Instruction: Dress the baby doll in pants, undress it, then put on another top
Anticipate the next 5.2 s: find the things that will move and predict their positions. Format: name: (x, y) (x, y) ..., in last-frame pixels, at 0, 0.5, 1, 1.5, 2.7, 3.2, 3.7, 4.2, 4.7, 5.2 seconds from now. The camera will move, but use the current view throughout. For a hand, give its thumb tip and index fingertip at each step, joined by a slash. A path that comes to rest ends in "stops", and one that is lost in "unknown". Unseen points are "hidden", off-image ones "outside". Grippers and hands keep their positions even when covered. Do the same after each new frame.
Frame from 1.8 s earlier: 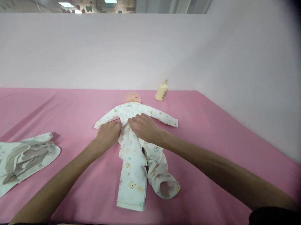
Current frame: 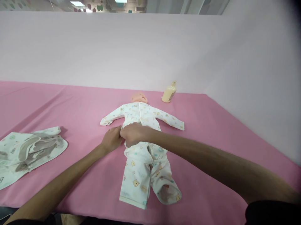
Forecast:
white patterned baby pants: (147, 164) (145, 163) (146, 163) (146, 165) (143, 162) (140, 162) (137, 159) (138, 158) (137, 162) (141, 160)
baby doll in a white patterned top: (140, 117) (140, 117) (140, 117) (140, 117) (139, 116) (140, 117) (138, 117) (139, 117) (141, 118) (147, 117)
left hand: (119, 135)/(120, 137) (117, 131)/(116, 137) (116, 133)/(117, 136) (117, 133)/(118, 136) (137, 126)/(137, 128) (143, 136)/(142, 138) (133, 129)/(132, 130) (130, 126)/(134, 119) (156, 128)/(157, 129) (171, 120)/(164, 121)
right hand: (131, 143)/(130, 143) (133, 130)/(129, 131) (145, 133)/(148, 127) (145, 140)/(150, 134) (137, 127)/(134, 128) unknown

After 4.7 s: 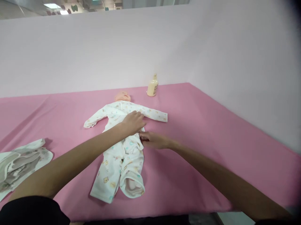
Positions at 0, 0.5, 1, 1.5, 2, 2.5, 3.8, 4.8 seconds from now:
white patterned baby pants: (122, 161) (123, 159) (125, 159) (125, 159) (125, 159) (129, 160) (137, 159) (138, 161)
baby doll in a white patterned top: (123, 117) (127, 116) (126, 116) (128, 116) (127, 116) (127, 116) (128, 115) (130, 117)
left hand: (138, 125)/(139, 126) (150, 116)/(145, 117) (147, 118)/(143, 118) (144, 128)/(139, 130) (147, 123)/(140, 127) (153, 117)/(146, 121) (151, 121)/(149, 123) (157, 129)/(156, 131)
right hand: (144, 144)/(145, 143) (142, 143)/(148, 141) (144, 135)/(148, 136) (144, 137)/(148, 136) (144, 132)/(148, 134) (147, 134)/(148, 136) (149, 126)/(149, 129) unknown

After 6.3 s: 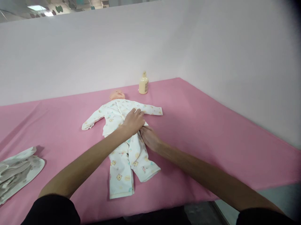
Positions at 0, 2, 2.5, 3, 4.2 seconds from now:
left hand: (139, 120)/(138, 124) (120, 129)/(108, 115) (117, 133)/(107, 119) (136, 115)/(135, 106) (129, 113)/(130, 116)

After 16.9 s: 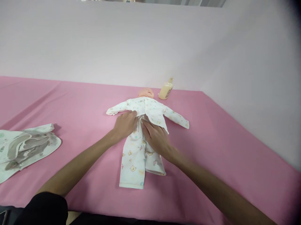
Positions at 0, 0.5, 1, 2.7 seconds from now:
left hand: (135, 117)/(133, 122) (136, 113)/(136, 118) (131, 123)/(130, 124) (146, 121)/(143, 126)
right hand: (145, 126)/(141, 122) (137, 117)/(139, 122) (136, 121)/(139, 124) unknown

